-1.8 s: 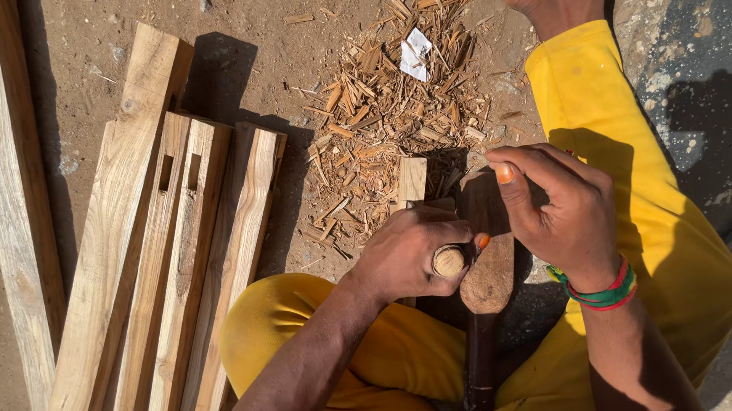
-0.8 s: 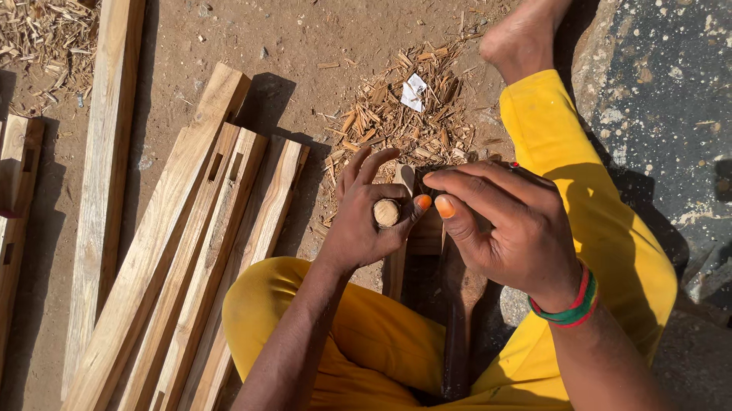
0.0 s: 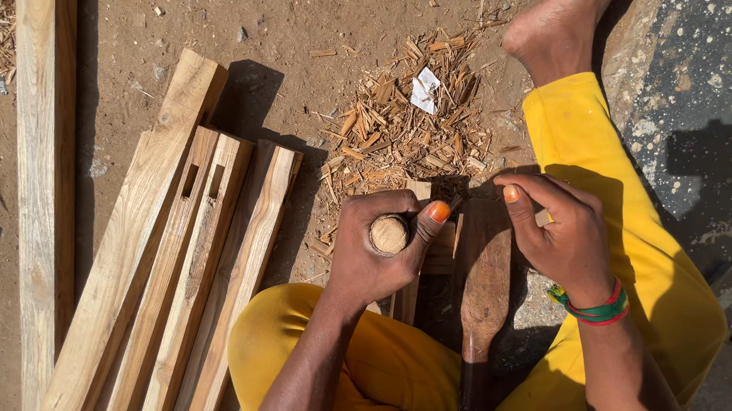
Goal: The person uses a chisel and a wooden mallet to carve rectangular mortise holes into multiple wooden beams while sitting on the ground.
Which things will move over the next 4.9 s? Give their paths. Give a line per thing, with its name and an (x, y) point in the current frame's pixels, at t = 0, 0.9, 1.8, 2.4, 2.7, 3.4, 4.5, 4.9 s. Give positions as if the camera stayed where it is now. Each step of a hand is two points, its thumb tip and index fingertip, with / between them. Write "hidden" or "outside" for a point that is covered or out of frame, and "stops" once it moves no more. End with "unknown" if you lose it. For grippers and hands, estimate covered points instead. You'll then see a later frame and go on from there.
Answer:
chisel with round wooden handle: (389, 233) (412, 258) (380, 248) (355, 240) (398, 236) (397, 290) (423, 284) (416, 267)
left hand: (451, 213)/(425, 236) (456, 315)/(454, 297) (329, 294)/(335, 284) (407, 232)/(391, 241) (447, 234)/(426, 231) (431, 298)/(424, 278) (437, 279)/(431, 251) (436, 251)/(423, 226)
right hand: (505, 184)/(501, 176) (379, 291)/(392, 285) (328, 319)/(342, 296) (540, 239)/(496, 233) (555, 195)/(524, 201) (431, 320)/(433, 289) (336, 328)/(326, 290) (349, 290)/(346, 249)

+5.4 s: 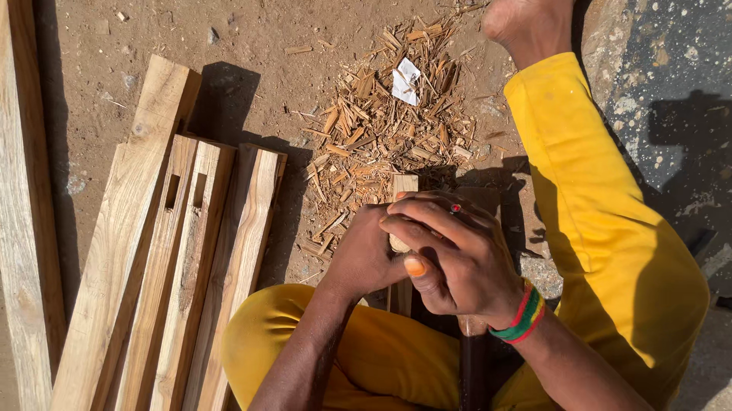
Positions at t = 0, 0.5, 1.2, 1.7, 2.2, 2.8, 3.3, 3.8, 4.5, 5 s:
chisel with round wooden handle: (399, 241) (398, 260) (373, 212) (364, 228) (354, 252) (353, 252) (357, 249) hidden hidden hidden
left hand: (428, 245)/(410, 228) (441, 255)/(426, 254) (422, 210)/(413, 219) (402, 216)/(364, 217) (376, 217)/(380, 246) (381, 218)/(380, 252) (384, 219)/(384, 250) (426, 257)/(421, 263) (428, 243)/(431, 219) (431, 246)/(429, 211)
right hand: (413, 253)/(398, 223) (530, 201)/(511, 204) (524, 201)/(511, 202) (519, 218)/(515, 211) (521, 253)/(516, 241) (512, 259)/(508, 246) (476, 253)/(473, 239) (253, 341)/(276, 290) (306, 277)/(348, 266) (330, 260)/(373, 266)

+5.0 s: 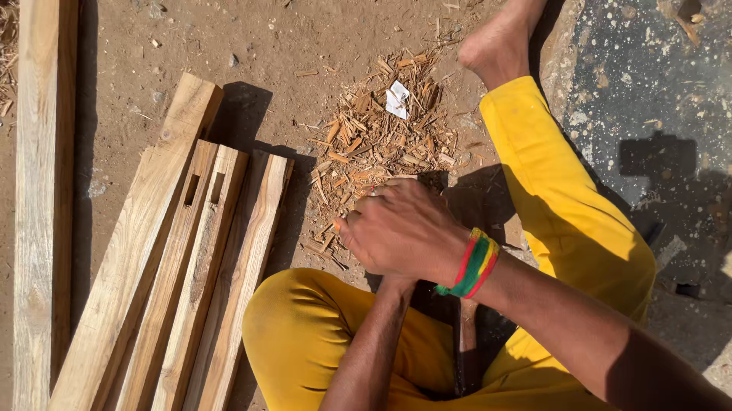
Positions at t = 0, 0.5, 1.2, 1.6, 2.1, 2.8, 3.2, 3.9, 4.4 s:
chisel with round wooden handle: hidden (389, 220) (380, 231) (378, 236) (383, 241) hidden hidden hidden hidden
dark wooden paddle-shaped mallet: (465, 311) (465, 311) (472, 265) (490, 262) (472, 190) (343, 232) (353, 250) (395, 231) (400, 223)
left hand: (423, 232)/(420, 205) (419, 198)/(415, 219) (408, 205)/(402, 229) (408, 208)/(405, 234) (408, 212)/(402, 239) (436, 258)/(424, 257) (440, 268)/(428, 253) (428, 248)/(417, 217) (440, 255)/(429, 218)
right hand: (341, 227)/(376, 236) (479, 203)/(465, 192) (466, 296)/(497, 259) (479, 274)/(487, 267) (470, 265)/(528, 163) (433, 322)/(396, 195) (439, 332)/(407, 212) (440, 313)/(423, 190) (441, 301)/(441, 184)

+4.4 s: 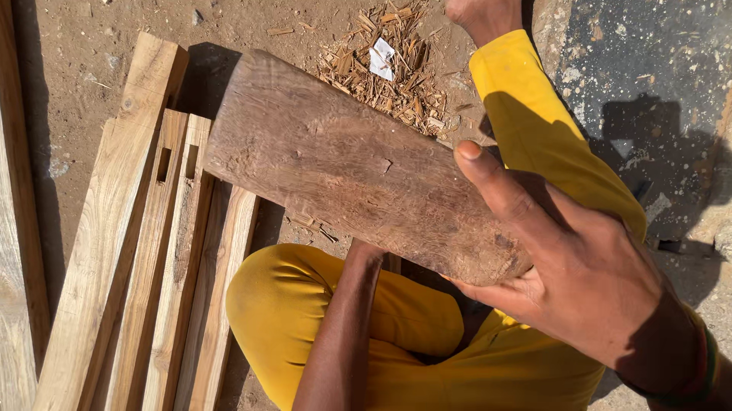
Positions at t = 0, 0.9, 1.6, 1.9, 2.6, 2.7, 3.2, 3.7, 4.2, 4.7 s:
chisel with round wooden handle: hidden (388, 184) (399, 188) hidden hidden hidden (352, 193) (380, 186) (423, 207) (411, 196)
dark wooden paddle-shaped mallet: (395, 188) (475, 241) (437, 219) stops
left hand: (432, 223)/(421, 185) (419, 159)/(406, 187) (429, 169)/(419, 179) (419, 177)/(414, 150) (389, 181)/(416, 165) (387, 183)/(423, 164) (393, 156)/(380, 181) (408, 151)/(402, 184) (449, 174)/(427, 196) (439, 186)/(425, 172)
right hand: (439, 269)/(439, 142) (461, 252)/(508, 218) (414, 165)/(411, 140) (349, 181)/(375, 183) (351, 175)/(369, 185) (355, 181)/(387, 194) (550, 146)/(505, 157) (508, 178)/(498, 176) (477, 159)/(474, 161) (377, 163)/(370, 157)

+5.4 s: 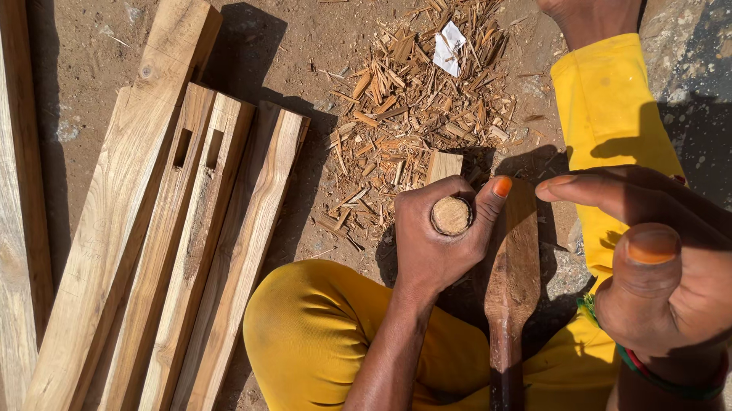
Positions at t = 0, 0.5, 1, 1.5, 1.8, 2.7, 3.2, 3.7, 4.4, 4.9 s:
chisel with round wooden handle: (451, 215) (458, 217) (446, 215) (435, 214) (430, 229) (491, 280) (530, 274) (401, 241) (407, 254) (394, 244)
left hand: (502, 186)/(482, 212) (511, 222)/(488, 190) (496, 227)/(479, 199) (475, 212)/(456, 202) (480, 194)/(465, 222) (535, 240)/(516, 272) (611, 315)/(606, 312) (435, 197)/(432, 238) (442, 214)/(435, 245) (446, 207)/(444, 212)
right hand: (641, 239)/(577, 185) (434, 214)/(444, 200) (398, 212)/(441, 232) (481, 215)/(461, 186) (650, 201)/(583, 190) (630, 264)/(584, 231) (634, 275)/(601, 242) (629, 278)/(603, 245) (461, 318)/(432, 257) (396, 315)/(392, 233)

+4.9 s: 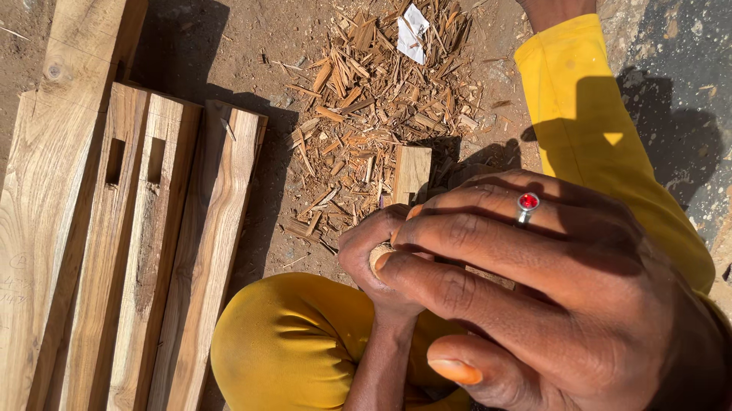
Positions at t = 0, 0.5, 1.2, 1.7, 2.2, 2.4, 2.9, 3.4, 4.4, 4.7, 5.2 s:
chisel with round wooden handle: (381, 258) hidden hidden (424, 216) (536, 294) (530, 289) (475, 269) (481, 271) hidden hidden (527, 289)
left hand: (435, 215)/(431, 218) (445, 239)/(478, 199) (400, 215)/(453, 190) (440, 215)/(482, 193) (621, 305)/(576, 311) (636, 305)/(583, 314) (512, 234)/(489, 257) (553, 272)/(530, 291) (483, 224)/(465, 217) (489, 217)/(467, 187) (606, 312)/(572, 317)
right hand: (414, 382)/(388, 262) (322, 289)/(394, 277) (347, 263)/(390, 250) (379, 262)/(417, 252) (655, 318)/(590, 218) (631, 258)/(566, 220) (608, 332)/(544, 256) (644, 365)/(570, 268) (378, 227)/(410, 235) (396, 210)/(419, 213) (681, 243)/(597, 209)

